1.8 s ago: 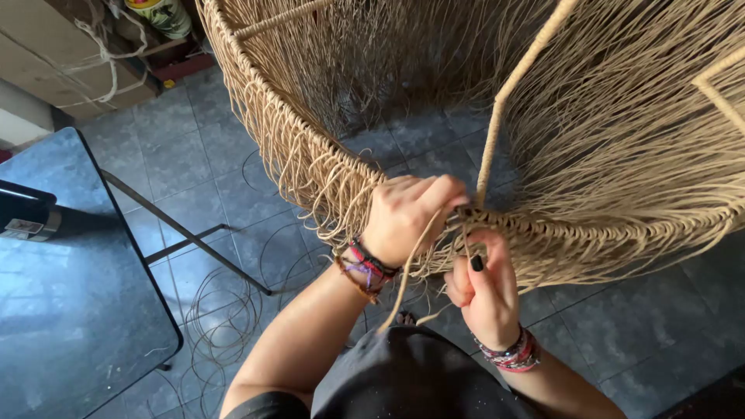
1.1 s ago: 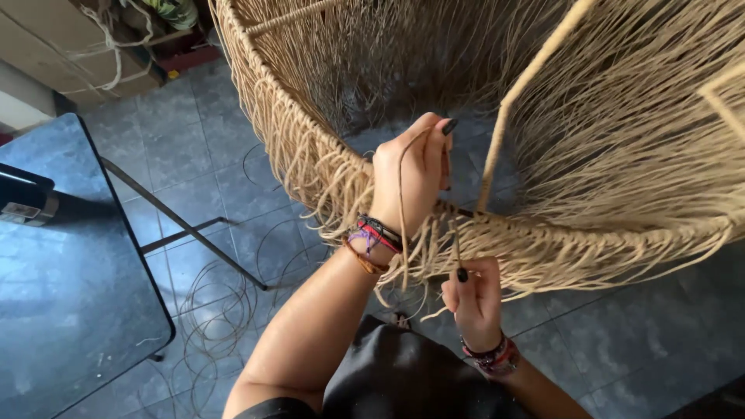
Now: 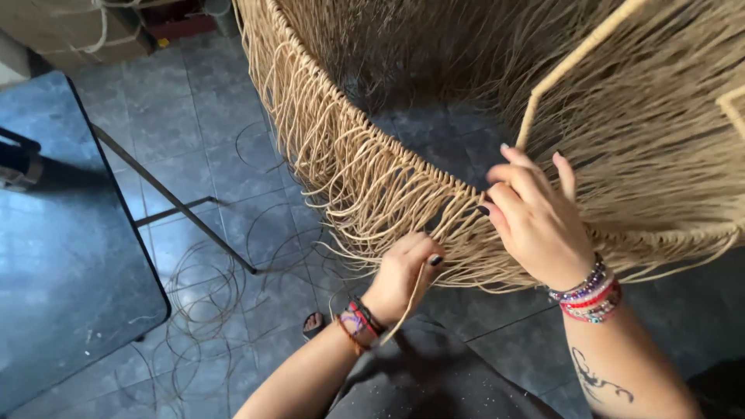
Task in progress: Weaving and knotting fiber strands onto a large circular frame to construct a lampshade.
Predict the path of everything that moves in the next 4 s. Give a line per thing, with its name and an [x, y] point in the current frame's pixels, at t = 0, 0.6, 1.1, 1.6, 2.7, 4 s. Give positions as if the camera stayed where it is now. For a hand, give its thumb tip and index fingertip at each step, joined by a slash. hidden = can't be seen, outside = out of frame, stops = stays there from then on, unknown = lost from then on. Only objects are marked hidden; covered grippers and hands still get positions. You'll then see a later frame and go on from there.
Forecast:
coiled bundle of tan fiber strands: [204, 297] [204, 297] [204, 297] [204, 297] [204, 297] outside
left hand: [435, 260]/[441, 260] [350, 299]/[363, 277] outside outside [233, 371]/[228, 374] outside
right hand: [493, 204]/[491, 198] [407, 272]/[409, 227] outside [204, 416]/[177, 408] [234, 341]/[221, 317] outside

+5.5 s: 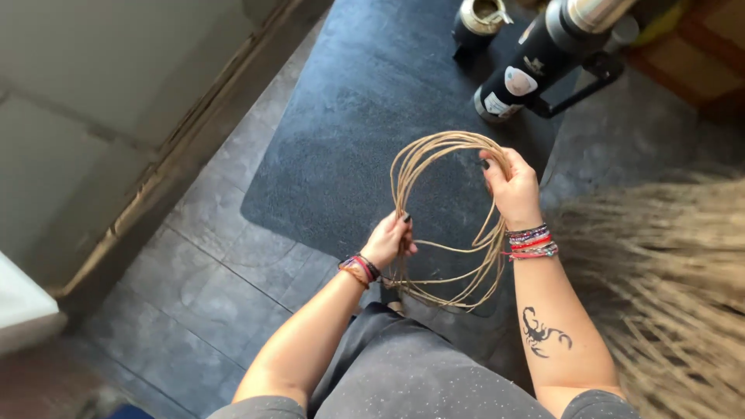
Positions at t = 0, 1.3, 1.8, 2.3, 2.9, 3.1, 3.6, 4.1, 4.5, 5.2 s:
coiled bundle of tan fiber strands: [448, 215] [404, 120] [418, 145] [408, 128] [393, 172] stops
tan fiber strand: hidden hidden hidden hidden [431, 154] [436, 177] [405, 197] [430, 171] [476, 175] [482, 168]
left hand: [407, 217]/[412, 227] [357, 82]/[361, 84] [374, 165]/[374, 169] [382, 143]/[391, 135] [404, 136]/[416, 133] [432, 174]/[441, 171] [425, 223]/[421, 214] [437, 145]/[460, 155] [482, 200]/[473, 221] [482, 101]/[478, 119]
right hand: [484, 161]/[482, 153] [374, 236]/[374, 222] [498, 170]/[501, 154] [455, 148]/[478, 124] [446, 184]/[449, 186] [452, 176]/[426, 163] [447, 191]/[440, 160] [462, 218]/[449, 188] [492, 233]/[500, 204] [491, 249]/[489, 230]

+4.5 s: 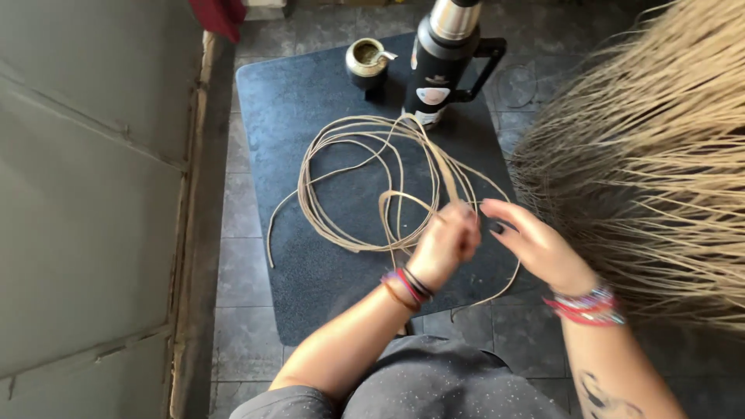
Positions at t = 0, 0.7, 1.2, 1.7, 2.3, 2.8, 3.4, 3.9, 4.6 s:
tan fiber strand: [451, 192] [454, 190] [465, 207] [502, 204] [675, 303] outside outside outside outside
left hand: [469, 209]/[474, 230] [417, 144]/[424, 158] [436, 152]/[444, 162] [513, 187]/[515, 208] [694, 346]/[682, 368] outside outside outside outside
right hand: [497, 233]/[486, 205] [505, 245]/[492, 230] [522, 252]/[506, 239] [542, 260]/[528, 259] [703, 323]/[674, 304] outside outside outside outside

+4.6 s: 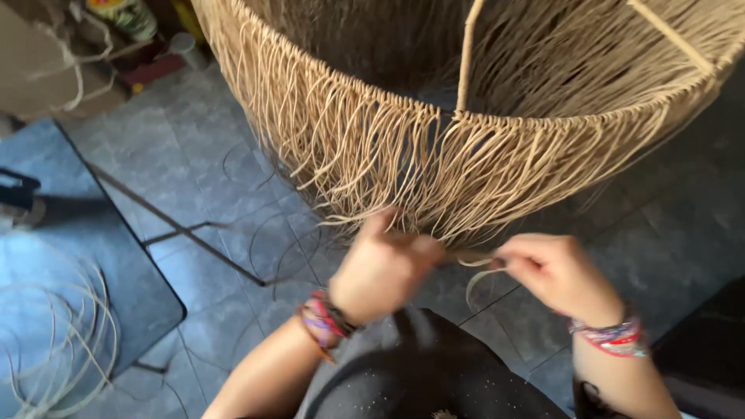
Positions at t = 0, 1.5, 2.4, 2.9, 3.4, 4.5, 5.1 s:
tan fiber strand: [466, 256] [460, 263] [426, 229] [415, 225] [443, 205] [431, 98] [454, 137]
left hand: [416, 264]/[432, 264] [461, 259]/[456, 209] [396, 230]/[400, 220] [384, 220]/[398, 221] [410, 190]/[416, 195] [442, 162]/[449, 134] [452, 166]/[443, 161]
right hand: [503, 260]/[493, 263] [459, 243]/[472, 253] [465, 228]/[460, 248] [455, 232]/[434, 221] [485, 221]/[477, 214] [457, 95]/[447, 90] [462, 153]/[467, 94]

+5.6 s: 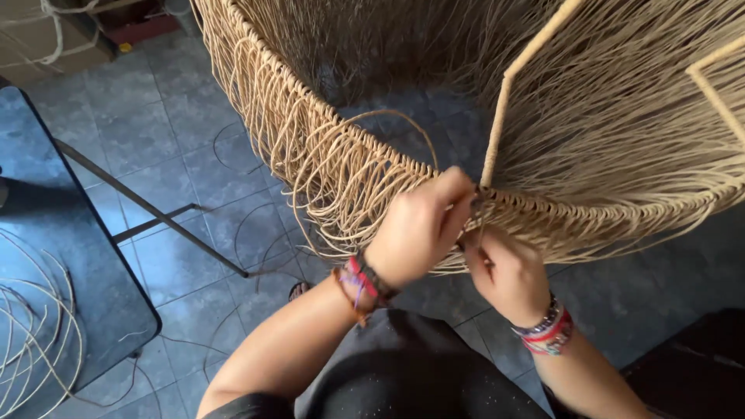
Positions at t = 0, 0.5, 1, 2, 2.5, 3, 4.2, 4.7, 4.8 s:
tan fiber strand: [454, 192] [459, 194] [464, 211] [459, 219] [447, 196] [435, 186] [436, 245] [442, 238] [447, 232]
left hand: [469, 204]/[469, 201] [449, 189]/[453, 160] [450, 229]/[458, 210] [399, 192]/[400, 175] [367, 188]/[382, 152] [419, 209]/[426, 195] [291, 184]/[301, 174] [377, 203]/[384, 163] [429, 242]/[439, 188]
right hand: [471, 240]/[469, 244] [488, 223]/[474, 222] [493, 213]/[479, 209] [459, 227]/[450, 228] [469, 233]/[448, 232] [454, 234]/[439, 234] [453, 230]/[445, 251] [454, 233]/[439, 239] [454, 230]/[438, 237]

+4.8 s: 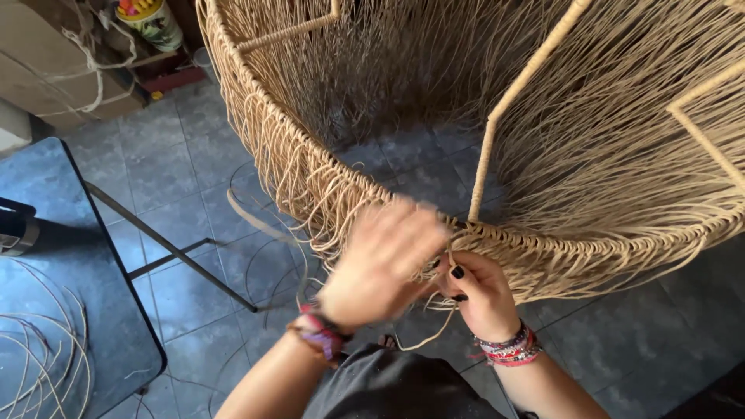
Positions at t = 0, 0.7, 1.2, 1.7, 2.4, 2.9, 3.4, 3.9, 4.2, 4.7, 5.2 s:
tan fiber strand: [448, 268] [448, 239] [434, 273] [429, 265] [434, 247] hidden hidden hidden hidden hidden hidden
left hand: [429, 278]/[436, 226] [440, 176]/[436, 184] [427, 282]/[434, 277] [422, 274]/[417, 297] [405, 282]/[435, 261] [207, 327]/[218, 312] outside outside/[34, 359] outside [30, 295]/[41, 288] outside
right hand: [455, 266]/[440, 272] [456, 280]/[451, 276] [444, 296]/[428, 296] [463, 230]/[464, 223] [471, 229]/[453, 209] [266, 329]/[251, 328] [21, 393]/outside outside outside outside [64, 294]/[71, 310]

